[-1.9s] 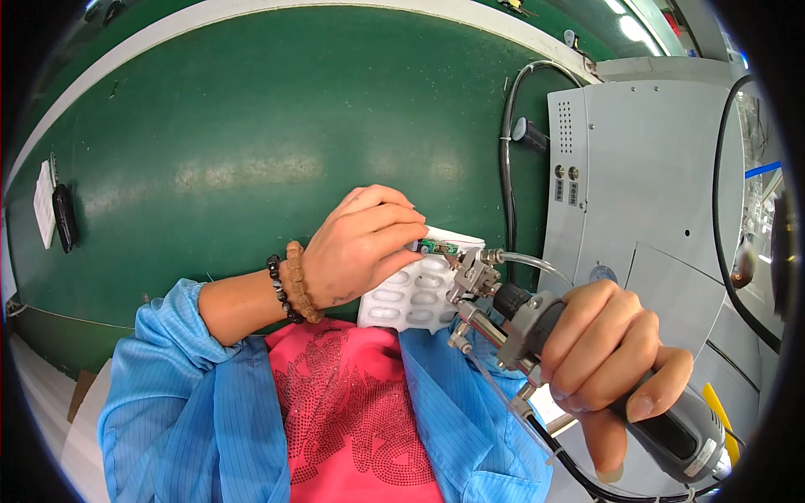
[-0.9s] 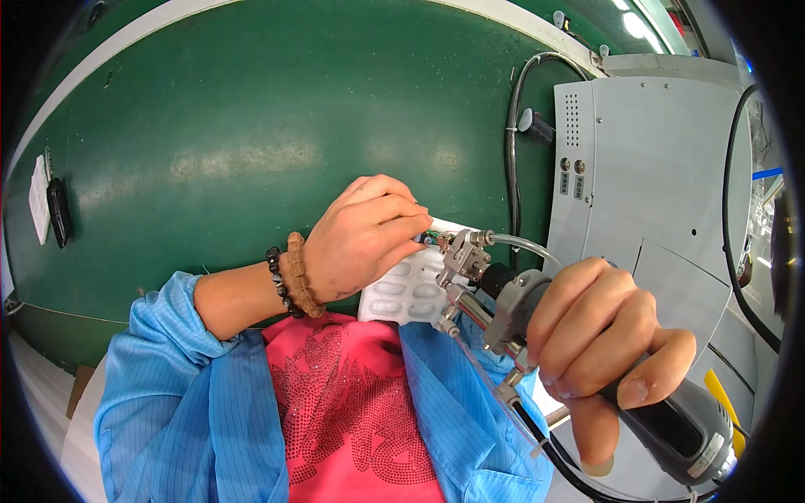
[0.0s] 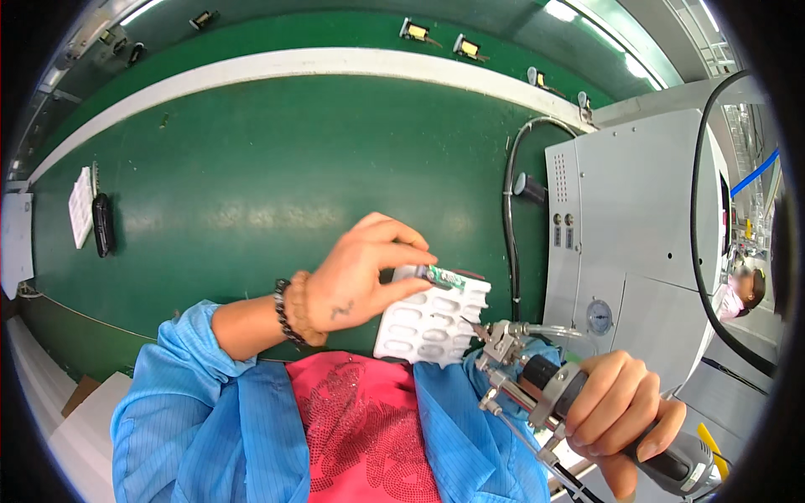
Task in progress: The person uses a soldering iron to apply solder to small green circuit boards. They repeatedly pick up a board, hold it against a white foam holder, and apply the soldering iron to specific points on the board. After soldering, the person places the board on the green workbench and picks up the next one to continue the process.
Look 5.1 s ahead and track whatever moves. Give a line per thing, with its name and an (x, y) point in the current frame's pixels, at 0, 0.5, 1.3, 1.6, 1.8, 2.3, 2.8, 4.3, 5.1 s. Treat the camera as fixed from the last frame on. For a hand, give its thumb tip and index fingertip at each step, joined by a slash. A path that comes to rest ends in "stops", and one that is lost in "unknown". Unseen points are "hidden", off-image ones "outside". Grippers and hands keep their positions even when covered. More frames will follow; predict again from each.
gray handheld soldering tool with feed tube: (597, 411) (605, 394) (585, 404) (581, 399) (580, 404) (571, 356) (559, 335) (601, 402) (576, 410)
small green circuit board: (439, 277) outside stops
small green circuit board: (416, 31) (403, 30) (447, 270) (456, 289) (456, 293) (442, 281) (440, 277) hidden hidden
small green circuit board: (468, 49) (468, 49) (468, 49) hidden hidden hidden hidden (349, 22) (451, 290)
left hand: (419, 280)/(425, 252) (385, 38)/(394, 14) (417, 279)/(429, 259) (430, 295)/(443, 280) (431, 299)/(443, 284) (425, 298)/(439, 275) (425, 298)/(438, 276) (342, 29)/(350, 10) (428, 298)/(442, 275)
right hand: outside/(644, 455) (609, 489)/(639, 432) (599, 502)/(631, 451) (587, 499)/(625, 440) outside/(627, 454) (581, 469)/(617, 382) (562, 446)/(598, 357) (607, 499)/(632, 437) outside/(624, 455)

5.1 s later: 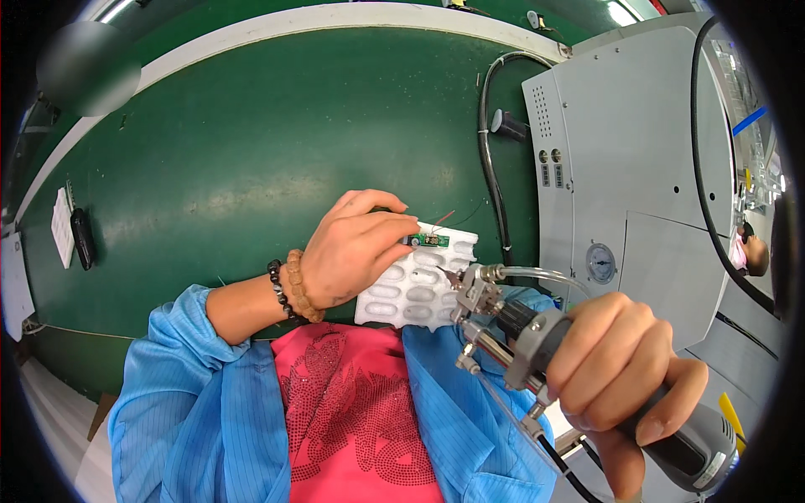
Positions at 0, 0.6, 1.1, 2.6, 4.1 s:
gray handheld soldering tool with feed tube: (591, 377) (575, 299) (575, 303) (615, 361) (589, 313)
small green circuit board: (428, 240) (412, 225) (417, 229) outside outside
small green circuit board: outside outside outside outside (422, 229)
left hand: (407, 254)/(418, 227) (404, 255)/(414, 226) (406, 256)/(416, 228) outside (410, 256)/(417, 226)
right hand: outside/(657, 435) (609, 452)/(644, 317) (604, 458)/(646, 331) (631, 489)/(675, 403) (616, 462)/(657, 338)

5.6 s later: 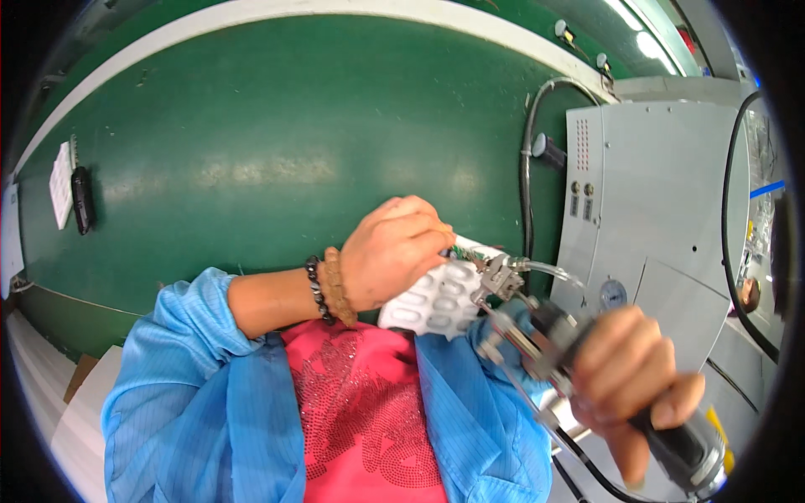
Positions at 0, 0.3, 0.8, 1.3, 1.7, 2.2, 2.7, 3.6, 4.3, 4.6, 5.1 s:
gray handheld soldering tool with feed tube: (604, 377) (613, 405) (614, 405) (607, 396) (603, 411) (596, 364) (596, 358) (608, 390) (614, 406) (613, 397) (602, 404)
small green circuit board: (460, 254) (453, 241) outside stops
small green circuit board: outside outside outside (406, 93) (460, 251) (454, 253) (454, 250) (457, 250) outside outside hidden
small green circuit board: (566, 34) (566, 34) (566, 34) (566, 34) (566, 34) (566, 34) (566, 34) (566, 34) (566, 34) outside (433, 203)
left hand: (438, 266)/(451, 242) (429, 240)/(435, 211) outside (380, 103)/(394, 76) (440, 264)/(457, 241) (435, 264)/(449, 240) (436, 260)/(449, 238) (436, 260)/(449, 235) outside outside (415, 214)/(428, 191)
right hand: (612, 483)/(660, 414) (617, 498)/(659, 447) (609, 498)/(653, 437) (608, 496)/(650, 442) (604, 500)/(640, 456) (586, 473)/(628, 397) (587, 466)/(635, 384) (616, 494)/(656, 433) (610, 475)/(635, 429) (610, 471)/(631, 424) (605, 486)/(627, 444)

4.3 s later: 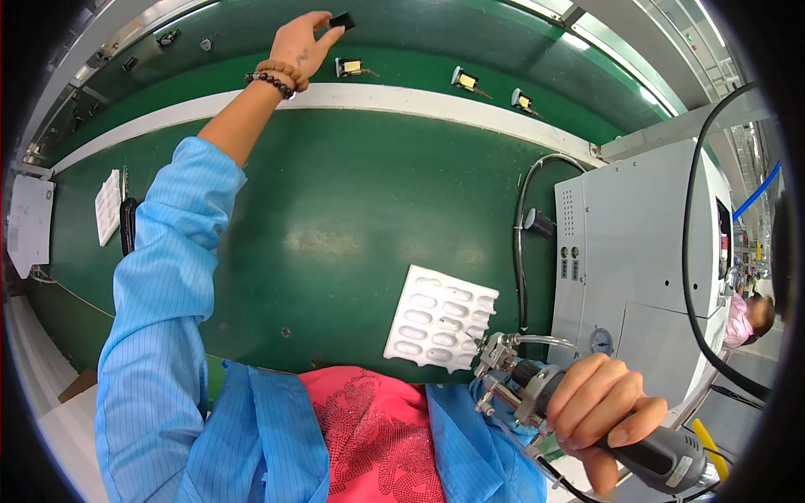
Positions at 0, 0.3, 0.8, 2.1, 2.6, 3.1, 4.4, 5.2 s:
gray handheld soldering tool with feed tube: (586, 415) (583, 405) (574, 413) (557, 348) (553, 327) (598, 425) (593, 413) (562, 361)
small green circuit board: (341, 21) outside hidden hidden hidden hidden hidden hidden
small green circuit board: (350, 67) (339, 62) (448, 277) (455, 299) (455, 301) (459, 299) hidden hidden
small green circuit board: (465, 80) (465, 80) (465, 80) (465, 80) (465, 80) (465, 80) (473, 286) (454, 299)
left hand: (346, 37)/(335, 26) (340, 70)/(340, 55) (424, 281)/(433, 262) (441, 310)/(450, 291) (440, 311)/(452, 291) (440, 302)/(446, 282) (441, 290)/(458, 271) (434, 313)/(445, 293)
right hand: (592, 477)/(611, 434) (589, 471)/(605, 428) (585, 483)/(603, 446) (563, 444)/(593, 359) (567, 427)/(586, 332) outside/(654, 462) (596, 495)/(620, 439) (572, 465)/(595, 370)

